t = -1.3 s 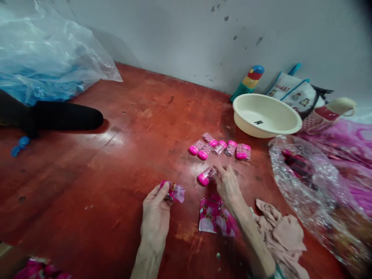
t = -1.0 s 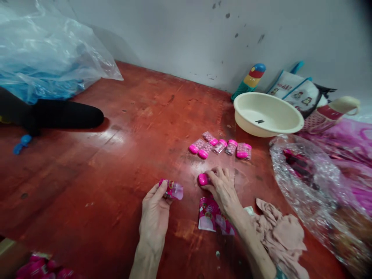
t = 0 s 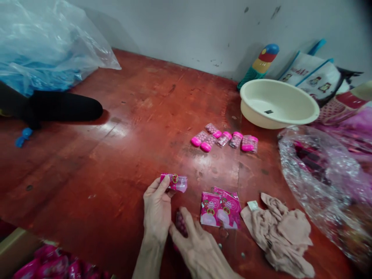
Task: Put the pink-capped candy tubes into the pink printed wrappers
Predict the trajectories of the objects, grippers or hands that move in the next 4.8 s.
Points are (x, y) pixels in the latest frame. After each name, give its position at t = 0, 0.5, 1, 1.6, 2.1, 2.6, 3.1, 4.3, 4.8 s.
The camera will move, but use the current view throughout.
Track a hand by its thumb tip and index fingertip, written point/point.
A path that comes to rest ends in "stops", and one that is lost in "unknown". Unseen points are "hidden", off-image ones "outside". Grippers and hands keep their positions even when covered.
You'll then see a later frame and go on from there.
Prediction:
pink printed wrapper: (174, 182) (174, 184) (180, 188) (184, 186) (189, 180) (191, 180) (194, 183) (200, 176) (209, 178)
pink-capped candy tube: (181, 224) (205, 205) (201, 203) (199, 204) (202, 201) (203, 201) (204, 203) (205, 196) (208, 200)
left hand: (170, 177)/(169, 178) (170, 178)/(168, 178) (178, 180)/(178, 179) (186, 182)/(175, 168) (194, 188)/(197, 187) (199, 188)/(202, 185) (205, 197)/(206, 187) (203, 191)/(208, 187) (209, 198)/(213, 189)
right hand: (188, 244)/(170, 222) (197, 213)/(204, 205) (194, 209)/(199, 204) (195, 211)/(194, 206) (198, 206)/(197, 202) (199, 205)/(197, 199) (200, 207)/(197, 199) (204, 204)/(198, 197) (213, 183)/(208, 186)

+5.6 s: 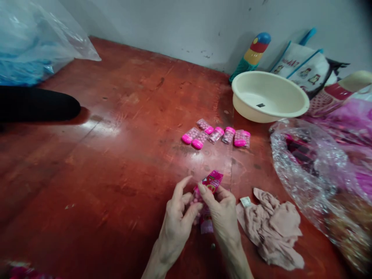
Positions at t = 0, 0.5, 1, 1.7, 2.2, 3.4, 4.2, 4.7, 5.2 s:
pink printed wrapper: (210, 185) (217, 188) (219, 192) (208, 186) (210, 180) (206, 180) (198, 180) (187, 181) (188, 181)
pink-capped candy tube: (199, 202) (206, 207) (206, 213) (198, 207) (208, 206) (204, 203) (199, 200) (194, 199) (194, 198)
left hand: (199, 202)/(191, 180) (203, 206)/(198, 183) (205, 205)/(196, 183) (197, 199)/(196, 190) (198, 198)/(202, 194) (197, 193)/(203, 194) (189, 194)/(193, 200) (190, 189)/(194, 185) unknown
right hand: (200, 186)/(199, 190) (203, 185)/(205, 197) (204, 189)/(203, 202) (200, 196)/(195, 195) (212, 187)/(201, 197) (207, 184)/(200, 198) (201, 205)/(192, 208) (196, 200)/(189, 212) (195, 205)/(186, 200)

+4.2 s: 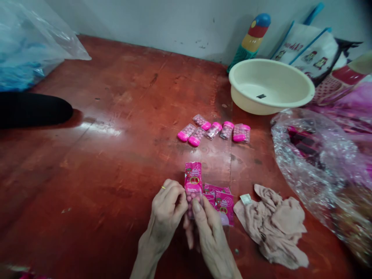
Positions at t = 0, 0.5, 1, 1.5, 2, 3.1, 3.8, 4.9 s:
pink printed wrapper: (194, 179) (182, 180) (184, 180) (184, 180) (191, 187) hidden hidden hidden
crumpled beige cloth: (274, 225) (274, 225) (274, 225) (274, 225) (274, 225) (274, 225) (280, 221) (358, 265)
left hand: (184, 194)/(188, 200) (184, 190)/(189, 184) unknown
right hand: (196, 206)/(188, 208) (191, 200)/(184, 213) (190, 206)/(182, 199) (192, 201)/(182, 199) (198, 201)/(194, 218) (235, 255)/(229, 237) (285, 237)/(274, 230) outside/(370, 254)

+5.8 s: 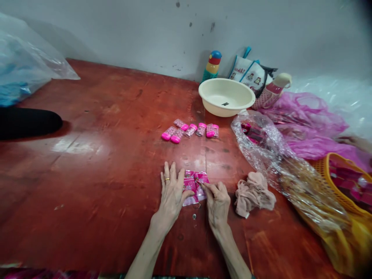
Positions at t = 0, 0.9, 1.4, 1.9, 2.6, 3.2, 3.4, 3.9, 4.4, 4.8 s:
pink printed wrapper: (201, 184) (200, 184) (198, 182) (199, 182) (191, 183) (169, 125) (176, 127) (176, 143) (167, 155) (170, 165)
pink-capped candy tube: (201, 129) (201, 129) (201, 129) (201, 129) (201, 129) (201, 129) (196, 128) (195, 140) (192, 153) (189, 170)
pink-capped candy tube: (169, 133) (169, 133) (169, 133) (169, 133) (169, 133) (169, 133) (169, 133) (166, 155) (163, 151) (163, 151)
pink-capped candy tube: (177, 136) (177, 136) (177, 136) (177, 136) (177, 136) (177, 136) (177, 136) (176, 158) stops
pink-capped candy tube: (191, 130) (191, 130) (191, 130) (191, 130) (191, 130) (191, 130) (186, 132) (186, 144) (182, 151) (182, 151)
left hand: (189, 188)/(185, 170) (203, 182)/(202, 183) (198, 178)/(198, 178) (197, 180)/(192, 174) (186, 176)/(186, 183) (161, 115)/(162, 117) (171, 108)/(171, 106) (172, 131)/(172, 132) (157, 145)/(157, 148) (161, 156)/(161, 160)
right hand: (205, 186)/(202, 184) (203, 190)/(199, 196) (202, 187)/(199, 188) (207, 188)/(203, 199) (199, 185)/(197, 196) (204, 118)/(212, 119) (194, 124)/(201, 122) (189, 142)/(189, 137) unknown

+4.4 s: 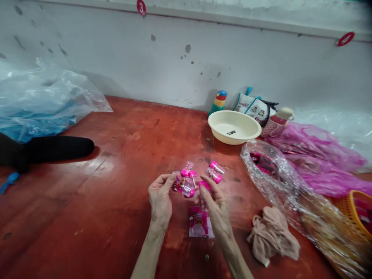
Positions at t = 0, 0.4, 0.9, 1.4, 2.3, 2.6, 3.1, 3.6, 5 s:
pink printed wrapper: (184, 184) (186, 195) (189, 202) (180, 195) (184, 190) (188, 188) (193, 188) (189, 188) (189, 184)
pink-capped candy tube: (205, 182) (203, 202) (200, 206) (203, 206) (199, 207) (197, 208) (199, 208) (195, 204) (192, 203)
left hand: (176, 175)/(175, 178) (178, 186)/(178, 189) (186, 195)/(184, 196) (173, 187)/(170, 189) (190, 192)/(190, 192) (190, 193)/(190, 197) (197, 199)/(199, 200) (194, 196)/(196, 198) (190, 193)/(194, 198)

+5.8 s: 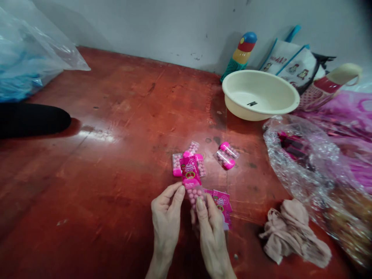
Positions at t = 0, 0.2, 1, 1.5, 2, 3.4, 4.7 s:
pink printed wrapper: (191, 173) (189, 172) (187, 173) (189, 174) (192, 173) (195, 180) (190, 190)
pink-capped candy tube: (196, 195) (194, 193) (192, 194) (193, 195) (198, 193) (200, 196) (196, 203)
left hand: (185, 189)/(187, 183) (183, 188)/(185, 187) (181, 189)/(185, 188) (182, 189)/(185, 198) (188, 191)/(191, 198) (197, 188)/(206, 193) (192, 190)/(192, 179)
right hand: (201, 202)/(193, 203) (199, 201)/(191, 202) (196, 201)/(190, 200) (196, 201)/(190, 201) (204, 199)/(198, 206) (203, 201)/(196, 212) (193, 203)/(188, 217)

